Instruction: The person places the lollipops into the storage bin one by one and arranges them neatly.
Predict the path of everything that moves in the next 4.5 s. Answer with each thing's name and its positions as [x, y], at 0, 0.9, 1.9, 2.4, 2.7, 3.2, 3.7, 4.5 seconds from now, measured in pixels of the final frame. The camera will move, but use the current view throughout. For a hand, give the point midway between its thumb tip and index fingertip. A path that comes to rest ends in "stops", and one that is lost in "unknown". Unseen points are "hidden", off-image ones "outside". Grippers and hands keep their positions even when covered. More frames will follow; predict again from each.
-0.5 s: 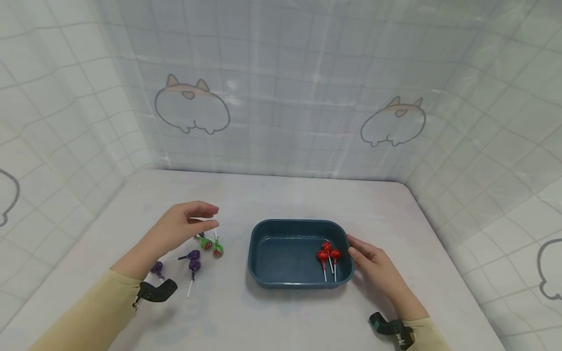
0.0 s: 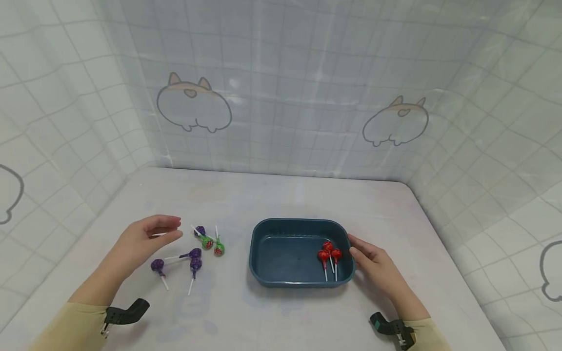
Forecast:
purple lollipop: [160, 270] [160, 271] [159, 272] [157, 250] [175, 242] [210, 232] [250, 225] [290, 233]
left hand: [170, 229] [148, 263] [147, 268] [143, 246] [164, 234] [199, 224] [242, 216] [282, 227]

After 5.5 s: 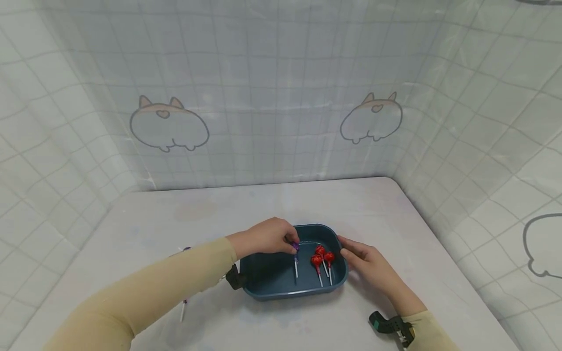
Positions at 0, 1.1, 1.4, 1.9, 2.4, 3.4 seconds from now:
purple lollipop: [295, 255] [309, 255] stops
left hand: [290, 252] [302, 253] [303, 253] [304, 253] [302, 251] [288, 230]

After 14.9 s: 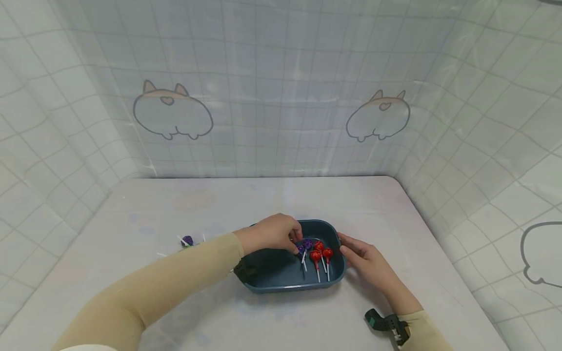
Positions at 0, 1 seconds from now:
left hand: [292, 249] [280, 237]

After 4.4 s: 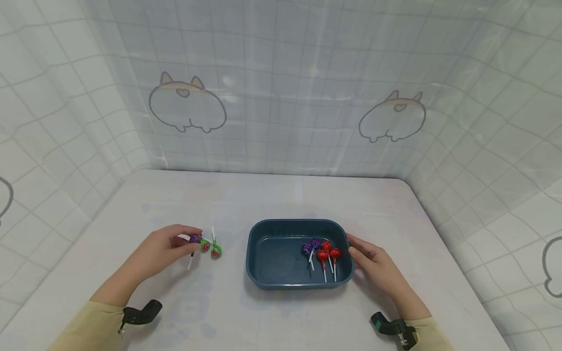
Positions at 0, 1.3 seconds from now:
purple lollipop: [194, 246] [256, 228]
left hand: [190, 243] [252, 223]

